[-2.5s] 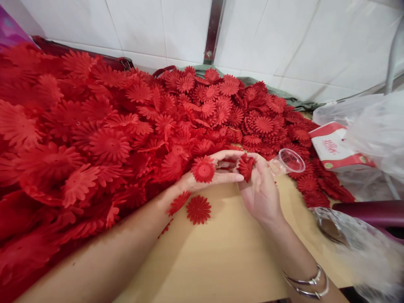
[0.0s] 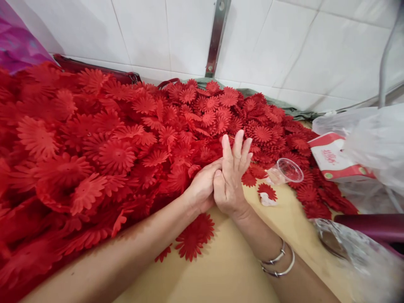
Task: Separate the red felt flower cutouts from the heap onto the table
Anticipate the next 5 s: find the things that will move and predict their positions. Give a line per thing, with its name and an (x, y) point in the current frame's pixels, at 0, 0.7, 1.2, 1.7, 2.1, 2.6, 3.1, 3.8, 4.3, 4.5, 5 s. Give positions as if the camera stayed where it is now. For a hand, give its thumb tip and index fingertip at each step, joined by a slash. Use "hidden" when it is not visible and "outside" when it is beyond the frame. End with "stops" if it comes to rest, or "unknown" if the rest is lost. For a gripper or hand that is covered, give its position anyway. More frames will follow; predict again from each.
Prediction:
small stack of red felt flowers: hidden (235, 170) (217, 154) (231, 157) (228, 159) (230, 156) (228, 154) (230, 154) (230, 153) (228, 152) (233, 159)
left hand: (230, 163)/(240, 154) (238, 164)/(246, 157) (224, 153)/(224, 147) (223, 153)/(226, 152) (226, 155)/(223, 151) (223, 152)/(228, 148) (228, 158)/(220, 155) (225, 157)/(227, 146) (219, 147)/(222, 148) (216, 144)/(222, 154) (225, 153)/(222, 155)
right hand: (218, 167)/(230, 135) (248, 161)/(259, 130) (220, 167)/(226, 138) (220, 164)/(225, 149) (219, 168)/(224, 147) (228, 157)/(230, 145) (226, 162)/(226, 144) (228, 161)/(234, 142) (239, 152)/(241, 149) (232, 156)/(229, 154) (226, 158)/(226, 152)

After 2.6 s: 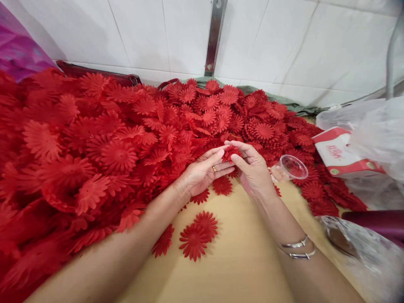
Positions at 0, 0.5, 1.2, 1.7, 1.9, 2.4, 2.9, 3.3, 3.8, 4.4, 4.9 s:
left hand: (225, 151)/(229, 147) (229, 156)/(221, 154) (226, 155)/(228, 144) (220, 146)/(223, 147) (217, 142)/(224, 153) (226, 152)/(223, 154) (227, 154)/(226, 154) (227, 154)/(227, 153) (226, 153)/(224, 156) (228, 156)/(227, 156) (227, 157)/(224, 159)
right hand: (230, 155)/(231, 143) (227, 161)/(227, 142) (230, 159)/(235, 140) (240, 150)/(242, 147) (233, 155)/(230, 152) (228, 156)/(228, 150) (229, 156)/(230, 151) (230, 155)/(228, 150) (229, 156)/(228, 151) (230, 158)/(226, 155) (229, 158)/(225, 158)

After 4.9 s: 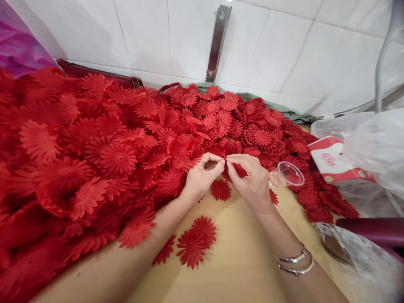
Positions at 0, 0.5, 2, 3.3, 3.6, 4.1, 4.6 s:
small stack of red felt flowers: (227, 163) (226, 163) (235, 157) (227, 157) (226, 155) (221, 155) (220, 156)
left hand: (227, 162)/(224, 164) (226, 161)/(223, 163) (215, 160)/(219, 163) (225, 159)/(224, 162) (228, 162)/(227, 160) (226, 157)/(220, 163) (225, 157)/(221, 164)
right hand: (229, 164)/(225, 163) (231, 162)/(227, 162) (244, 156)/(245, 157) (230, 162)/(232, 150) (230, 162)/(232, 148) (228, 163)/(226, 155) (246, 152)/(242, 154)

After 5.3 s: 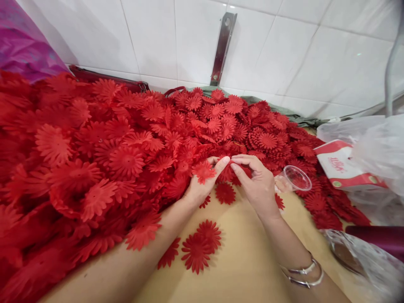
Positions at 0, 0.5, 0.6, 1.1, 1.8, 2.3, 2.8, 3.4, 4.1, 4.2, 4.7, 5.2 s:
small stack of red felt flowers: (229, 162) (226, 160) (226, 160) (246, 154) (235, 162) (245, 157) (247, 154) (231, 159) (229, 158) (229, 159) (235, 164) (250, 152)
small red felt flower: (204, 172) (205, 170) (207, 171) (206, 170) (207, 173) (206, 177) (234, 232) stops
left hand: (228, 160)/(224, 167) (226, 162)/(224, 164) (226, 162)/(225, 164) (229, 162)/(221, 170) (232, 161)/(219, 174) (236, 165)/(231, 178) (238, 167)/(234, 165) (235, 166)/(226, 166) (233, 163)/(223, 170) (234, 162)/(222, 170) (238, 166)/(228, 171) (242, 179)/(241, 182)
right hand: (235, 164)/(232, 162) (250, 157)/(248, 157) (248, 158)/(249, 155) (244, 160)/(251, 146) (234, 166)/(232, 163) (273, 154)/(250, 160) (243, 161)/(251, 145) (236, 166)/(243, 147) (232, 168)/(233, 154) (232, 168)/(233, 150) (238, 163)/(237, 161) (256, 155)/(260, 151)

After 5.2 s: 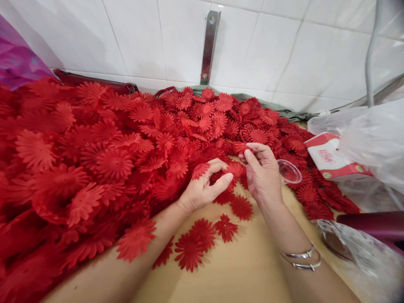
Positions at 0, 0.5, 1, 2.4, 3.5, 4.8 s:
small red felt flower: (200, 171) (197, 171) (189, 167) (190, 167) (190, 167) (186, 167)
left hand: (232, 175)/(232, 178) (240, 185)/(236, 174) (217, 160)/(223, 161) (225, 163)/(218, 166) (221, 161)/(212, 142) (216, 156)/(209, 148)
right hand: (245, 151)/(249, 147) (244, 151)/(252, 139) (239, 155)/(246, 143) (236, 157)/(238, 155) (236, 154)/(240, 147) (238, 156)/(239, 153)

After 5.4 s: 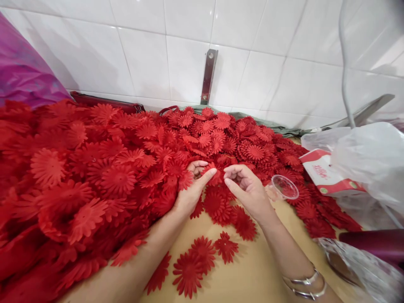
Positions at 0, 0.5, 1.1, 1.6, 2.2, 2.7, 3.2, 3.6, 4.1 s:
small stack of red felt flowers: (213, 173) (224, 173) (225, 182) (232, 178) (223, 173) (239, 189) (246, 175) hidden hidden
small red felt flower: (186, 179) (190, 181) (194, 182) (198, 186) (191, 184) (193, 184) hidden hidden hidden
left hand: (215, 170)/(207, 165) (221, 175)/(215, 168) (214, 175)/(221, 177) (232, 183)/(229, 184) (223, 175)/(220, 178) (221, 174)/(226, 169) (215, 163)/(238, 164) (278, 276)/(282, 279) (225, 201)/(224, 191)
right hand: (226, 181)/(224, 172) (234, 171)/(234, 172) (225, 179)/(230, 170) (235, 181)/(234, 182) (241, 187)/(234, 188) (243, 186)/(237, 187) (290, 185)/(266, 175) (273, 184)/(255, 179) (243, 190)/(240, 184)

